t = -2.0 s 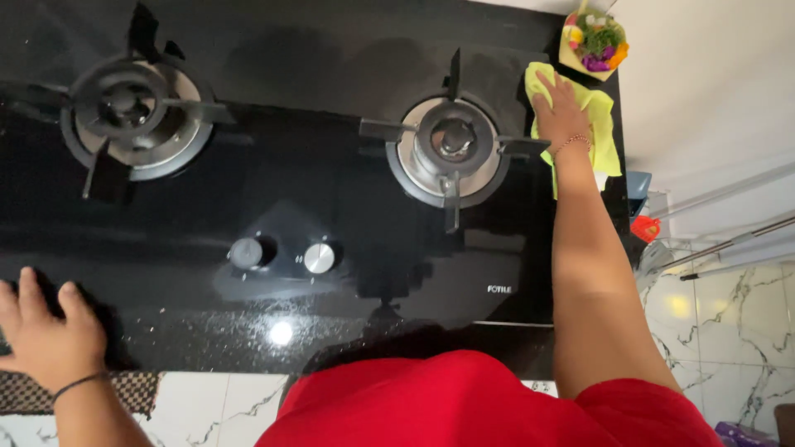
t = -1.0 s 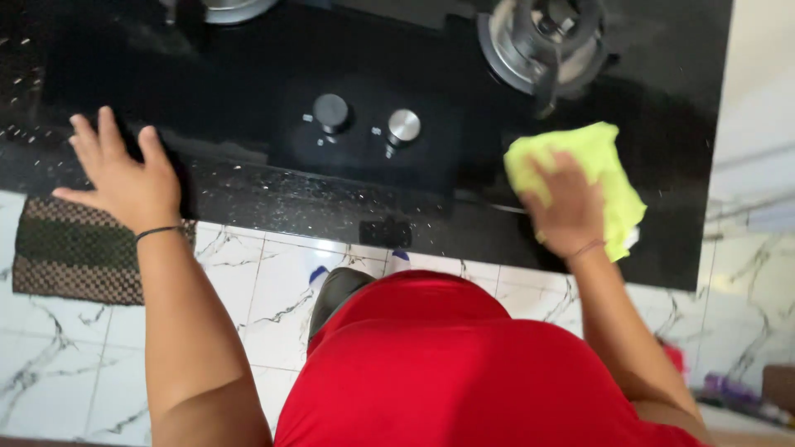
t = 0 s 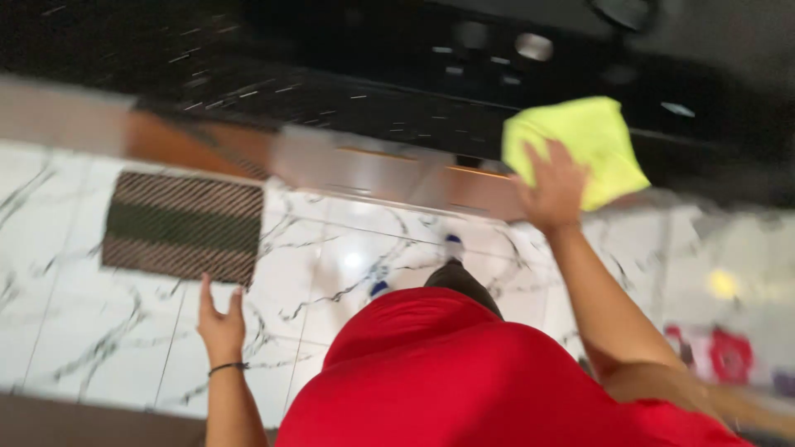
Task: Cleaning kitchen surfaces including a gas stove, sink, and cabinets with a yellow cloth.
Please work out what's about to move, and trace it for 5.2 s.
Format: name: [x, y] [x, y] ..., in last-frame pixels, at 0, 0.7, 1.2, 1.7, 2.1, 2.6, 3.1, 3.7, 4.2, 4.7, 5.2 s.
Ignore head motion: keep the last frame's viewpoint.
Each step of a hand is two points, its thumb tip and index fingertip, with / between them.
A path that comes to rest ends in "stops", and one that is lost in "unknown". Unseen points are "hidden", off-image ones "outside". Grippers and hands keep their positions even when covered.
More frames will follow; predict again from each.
yellow cloth: [578, 149] [279, 187] [126, 181] [176, 10] [68, 70] outside outside outside outside outside [114, 70]
left hand: [239, 287]/[206, 273] [223, 309]/[197, 292] [177, 307]/[138, 291] [67, 192]/[1, 165] [113, 97]/[62, 40] outside outside [39, 11]/outside outside outside [60, 40]/[76, 11]
right hand: [513, 176]/[526, 141] [262, 214]/[216, 204] [86, 229]/[43, 198] [118, 16]/outside outside/[73, 5] [246, 120]/[243, 93] [217, 128]/[213, 86] [138, 99]/[137, 59] [137, 97]/[141, 57] [123, 90]/[128, 55] [75, 104]/[76, 51]

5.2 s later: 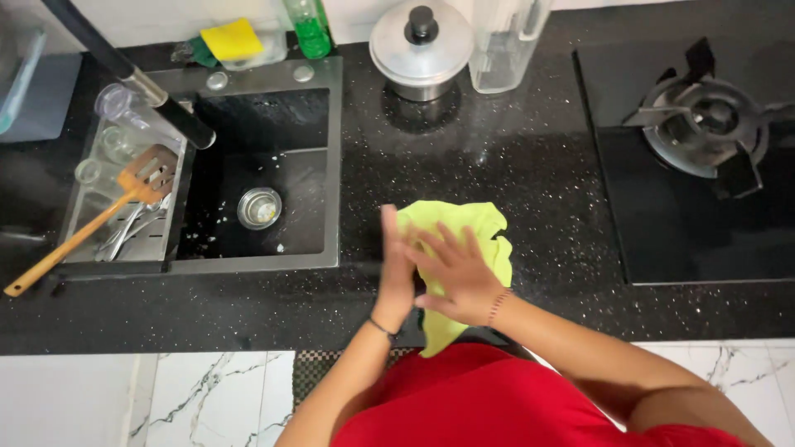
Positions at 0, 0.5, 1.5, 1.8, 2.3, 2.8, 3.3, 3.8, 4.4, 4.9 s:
yellow cloth: [457, 255] [572, 123] [605, 100] [559, 221] outside outside outside outside outside outside
left hand: [400, 243]/[388, 213] [410, 263]/[376, 237] [423, 240]/[394, 221] [426, 222]/[402, 203] [419, 238]/[406, 222] [457, 268]/[440, 248] [640, 258]/[615, 239] [664, 258]/[636, 241] [665, 259]/[638, 238] [656, 259]/[631, 236]
right hand: [424, 299]/[417, 249] [530, 138]/[532, 106] [554, 111]/[566, 81] [523, 255]/[523, 216] [774, 248]/outside outside outside outside outside outside

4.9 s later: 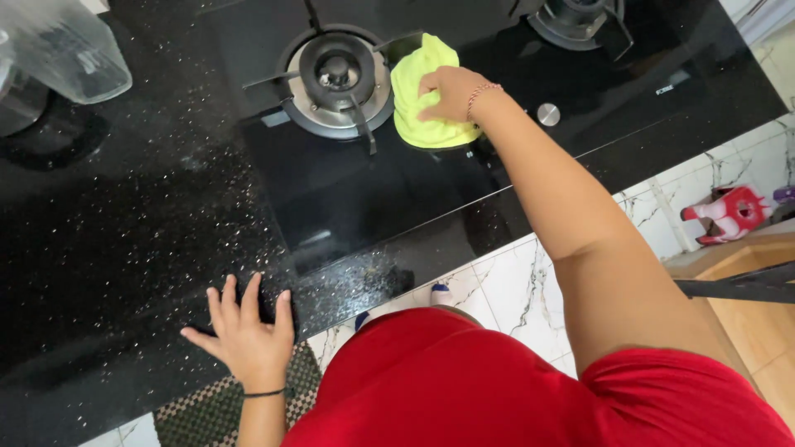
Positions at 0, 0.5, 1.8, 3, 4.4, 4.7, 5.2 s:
yellow cloth: [430, 93] [482, 58] [394, 5] [604, 73] outside [711, 53] [484, 207]
left hand: [285, 296]/[256, 279] [255, 255]/[231, 248] [257, 244]/[230, 246] [226, 251]/[205, 238] [440, 152]/[410, 153] [453, 136]/[427, 125] [427, 270]/[399, 257]
right hand: [426, 120]/[427, 94] [473, 90]/[476, 65] [386, 40]/outside [597, 90]/[604, 71] outside [708, 75]/[717, 59] [498, 223]/[497, 209]

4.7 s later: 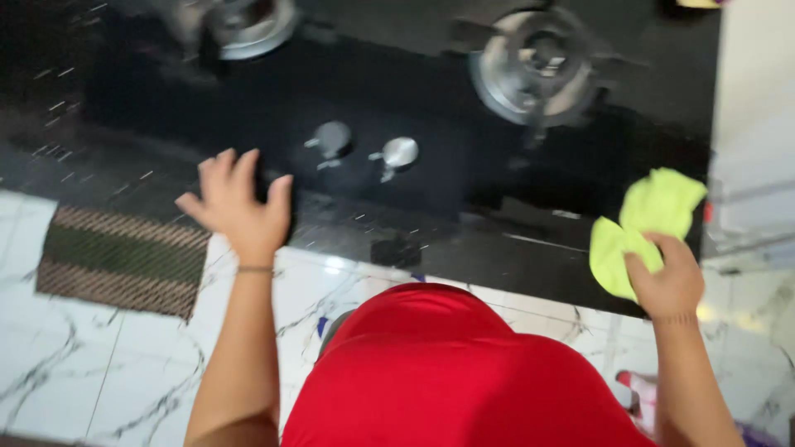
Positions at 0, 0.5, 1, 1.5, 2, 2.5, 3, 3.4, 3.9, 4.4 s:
yellow cloth: [643, 230] [284, 269] [96, 283] outside outside outside outside outside outside outside
left hand: [285, 180]/[252, 157] [172, 304]/[134, 276] outside outside outside outside outside outside outside outside
right hand: [629, 251]/[648, 239] [295, 293]/[297, 278] [114, 308]/[35, 288] outside outside outside outside outside outside outside

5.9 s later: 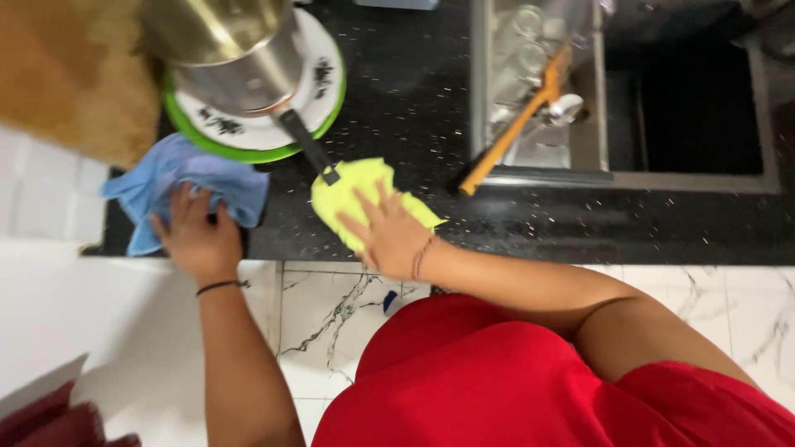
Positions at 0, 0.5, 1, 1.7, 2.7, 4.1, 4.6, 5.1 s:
yellow cloth: [366, 205] [713, 238] [729, 245] [773, 126] [614, 261] outside outside outside
blue cloth: [186, 181] [283, 167] hidden hidden hidden hidden hidden hidden
right hand: [363, 250]/[345, 207] [707, 275]/[719, 245] [709, 232]/[739, 199] [760, 124]/[791, 96] [610, 292]/[615, 266] outside outside outside

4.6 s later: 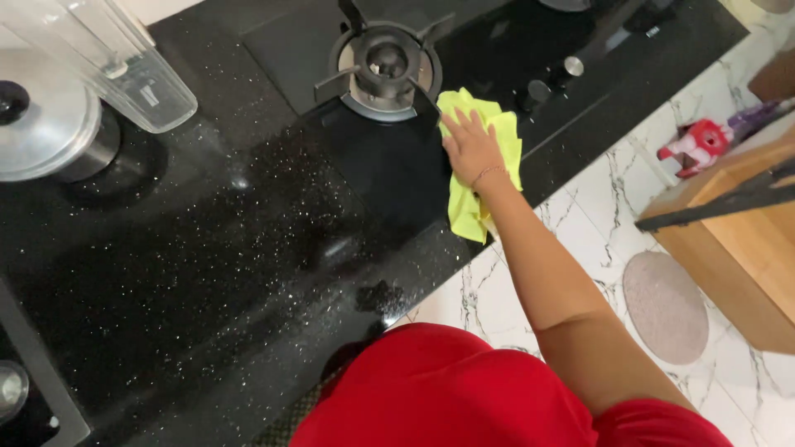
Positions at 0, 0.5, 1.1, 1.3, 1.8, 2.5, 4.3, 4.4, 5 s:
yellow cloth: [479, 156] [418, 213] [356, 162] [402, 150] [368, 221] outside [175, 174] [191, 164] [139, 205]
right hand: [447, 141]/[445, 115] [390, 171]/[387, 173] [323, 156]/[311, 146] [365, 127]/[385, 111] [354, 212]/[356, 186] outside/[252, 418] unknown

